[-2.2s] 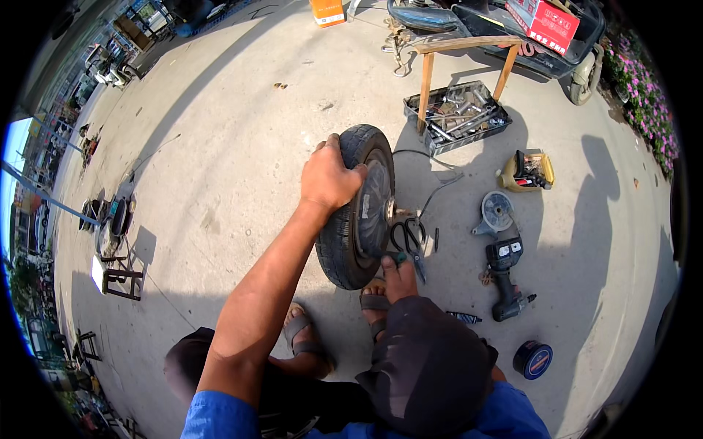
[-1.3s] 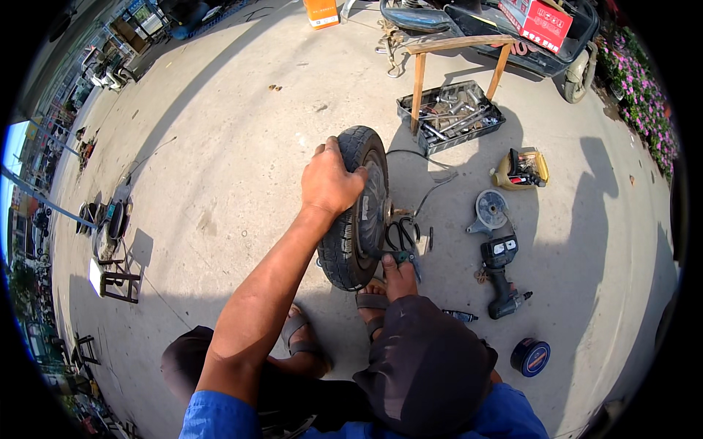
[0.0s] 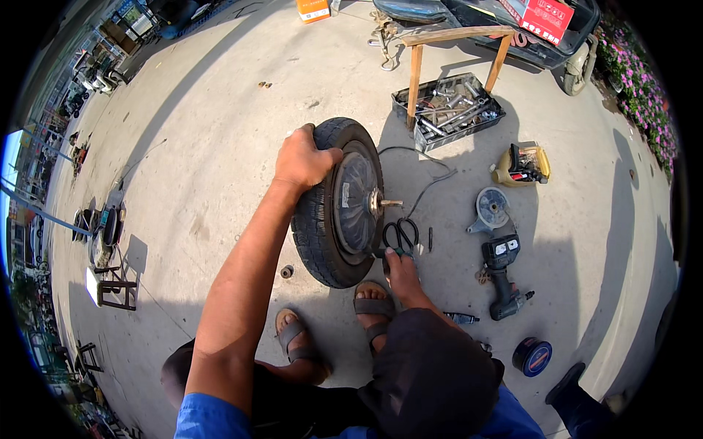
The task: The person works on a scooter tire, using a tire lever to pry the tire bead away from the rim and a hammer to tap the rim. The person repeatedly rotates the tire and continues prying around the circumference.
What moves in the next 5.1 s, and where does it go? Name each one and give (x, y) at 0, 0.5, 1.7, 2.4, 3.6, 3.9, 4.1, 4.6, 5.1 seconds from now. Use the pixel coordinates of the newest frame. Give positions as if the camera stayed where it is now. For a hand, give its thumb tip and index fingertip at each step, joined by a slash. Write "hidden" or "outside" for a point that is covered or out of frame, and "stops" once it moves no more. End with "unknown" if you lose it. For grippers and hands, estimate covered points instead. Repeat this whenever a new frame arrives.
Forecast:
scooter wheel with black tire and hub motor: (339, 203) (335, 203) (343, 211) (343, 214) (333, 202) (330, 200) (328, 198) (325, 198) (320, 198)
green-handled tool with thin metal rod: (392, 252) (392, 251) (395, 258) (398, 256) (388, 253) (399, 235) (393, 230) (389, 228) (383, 231)
left hand: (337, 154)/(316, 143) (331, 153)/(312, 144) (336, 169)/(313, 145) (340, 169)/(316, 150) (314, 155)/(304, 146) (310, 151)/(304, 142) (306, 148)/(301, 141) (300, 149)/(296, 142) (292, 151)/(289, 142)
right hand: (389, 248)/(389, 270) (385, 248)/(386, 266) (384, 253)/(382, 271) (388, 252)/(386, 269) (380, 245)/(378, 266) (390, 230)/(390, 249) (383, 228)/(383, 244) (379, 225)/(379, 235) (371, 232)/(376, 243)

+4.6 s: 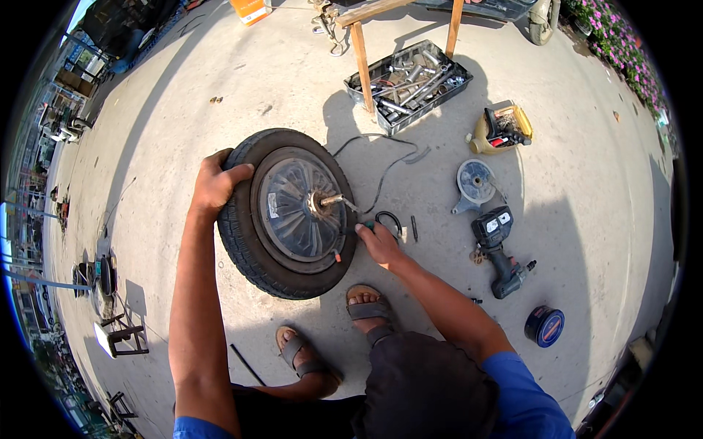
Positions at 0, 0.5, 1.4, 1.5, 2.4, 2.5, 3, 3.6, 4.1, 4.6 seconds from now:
scooter wheel with black tire and hub motor: (289, 214) (284, 214) (281, 220) (281, 221) (281, 230) (281, 229) stops
green-handled tool with thin metal rod: (368, 225) (362, 230) (357, 240) (357, 240) (362, 244) (361, 244) (360, 241) (366, 227) (356, 212) (349, 211)
left hand: (249, 169)/(247, 161) (242, 173)/(241, 162) (236, 190)/(230, 173) (237, 193)/(230, 176) (237, 213)/(224, 192) (236, 213)/(225, 192) (235, 219)/(227, 197) (234, 214)/(227, 193) (232, 214)/(224, 193) (229, 211)/(225, 192)
right hand: (356, 225)/(360, 234) (348, 235)/(357, 243) (342, 242)/(353, 258) (343, 242)/(350, 257) (348, 237)/(356, 256) (349, 237)/(355, 255) (349, 243)/(350, 251) (351, 223)/(353, 224) (340, 213)/(343, 208) (341, 218)/(337, 203)

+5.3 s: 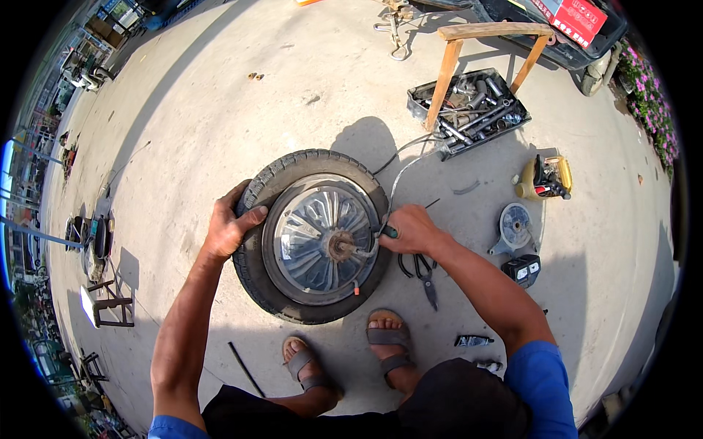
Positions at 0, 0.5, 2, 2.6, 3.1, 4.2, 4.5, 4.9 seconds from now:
scooter wheel with black tire and hub motor: (313, 236) (316, 237) (315, 241) (318, 242) (330, 246) (334, 247) (333, 248) (337, 252)
green-handled tool with thin metal rod: (390, 232) (394, 235) (399, 237) (441, 198) (419, 217) (414, 228) (414, 229) (417, 234)
left hand: (266, 213)/(258, 185) (270, 217)/(256, 186) (274, 224)/(259, 188) (287, 229)/(265, 187) (309, 248)/(285, 189) (312, 254)/(286, 192) (307, 257)/(281, 197) (308, 265)/(282, 206)
right hand: (379, 240)/(395, 232) (379, 237)/(395, 240) (383, 243)/(398, 238) (425, 204)/(430, 200) (413, 229)/(408, 210) (404, 237)/(411, 223) (396, 227)/(408, 227) (399, 227)/(405, 230)

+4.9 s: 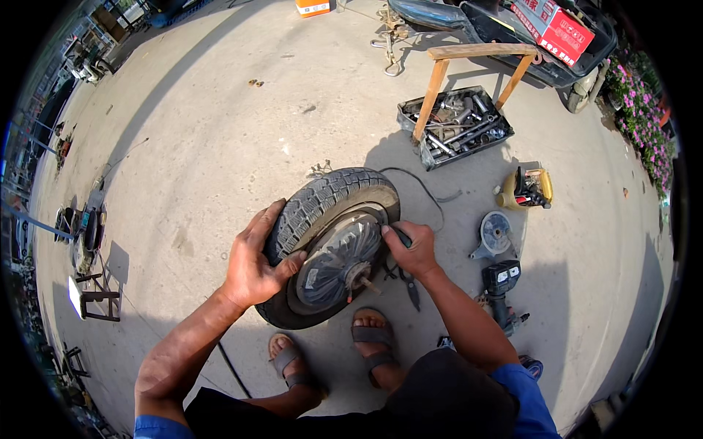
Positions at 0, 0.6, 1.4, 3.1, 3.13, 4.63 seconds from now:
scooter wheel with black tire and hub motor: (328, 247) (328, 249) (326, 250) (346, 255) (347, 254) (344, 247)
green-handled tool with thin metal rod: (402, 236) (408, 233) (407, 227) (415, 239) (416, 238) (419, 215)
left hand: (302, 257)/(280, 203) (309, 257)/(283, 202) (311, 258)/(286, 201) (338, 271)/(317, 205) (339, 270)/(318, 205) (350, 228)/(324, 179)
right hand: (385, 229)/(391, 232) (408, 228)/(415, 219) (395, 228)/(402, 229) (432, 160)/(450, 164) (433, 160)/(450, 164) (396, 213)/(406, 219)

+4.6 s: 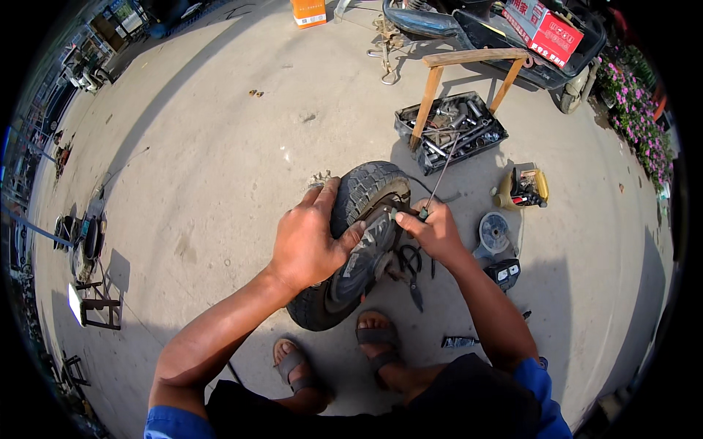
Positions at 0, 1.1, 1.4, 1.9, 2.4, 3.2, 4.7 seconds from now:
scooter wheel with black tire and hub motor: (349, 246) (348, 244) (348, 244) (359, 244) (358, 246) (361, 248) (364, 232)
green-handled tool with thin metal rod: (420, 216) (400, 241) (390, 243) (415, 234) (416, 229) (414, 233) (413, 242)
left hand: (356, 227)/(329, 181) (356, 225)/(331, 179) (358, 225)/(332, 179) (385, 213)/(358, 171) (377, 221)/(352, 170) (374, 229)/(351, 177) (386, 183)/(363, 167)
right hand: (398, 214)/(407, 220) (377, 240)/(389, 233) (374, 242)/(393, 241) (419, 149)/(428, 147) (424, 115)/(425, 143) (423, 125)/(421, 140) (397, 241)/(402, 245)

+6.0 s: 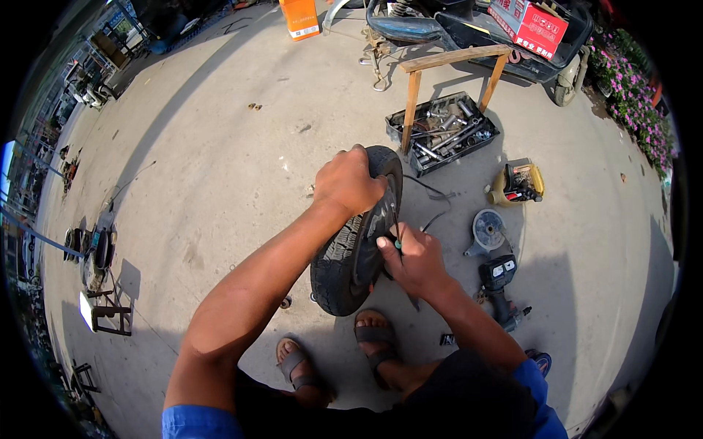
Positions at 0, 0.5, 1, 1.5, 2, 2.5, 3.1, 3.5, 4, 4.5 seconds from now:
green-handled tool with thin metal rod: (395, 243) (417, 248) (406, 252) (397, 250) (399, 238) (393, 282) (383, 284) (388, 277) (389, 272) (372, 309)
left hand: (382, 182)/(359, 170) (393, 179)/(375, 168) (376, 190)/(358, 170) (375, 186)/(356, 170) (379, 177)/(356, 168) (379, 173)/(354, 163) (378, 173)/(353, 163) (389, 177)/(365, 167) (396, 186)/(371, 173) (383, 187)/(358, 172)
right hand: (380, 244)/(393, 234) (410, 143)/(408, 165) (396, 141)/(394, 167) (381, 176)/(390, 187) (384, 246)/(385, 235) (381, 285)/(382, 273) (373, 285)/(374, 274) (372, 271)/(383, 266) (390, 240)/(396, 265) (340, 301)/(364, 308)

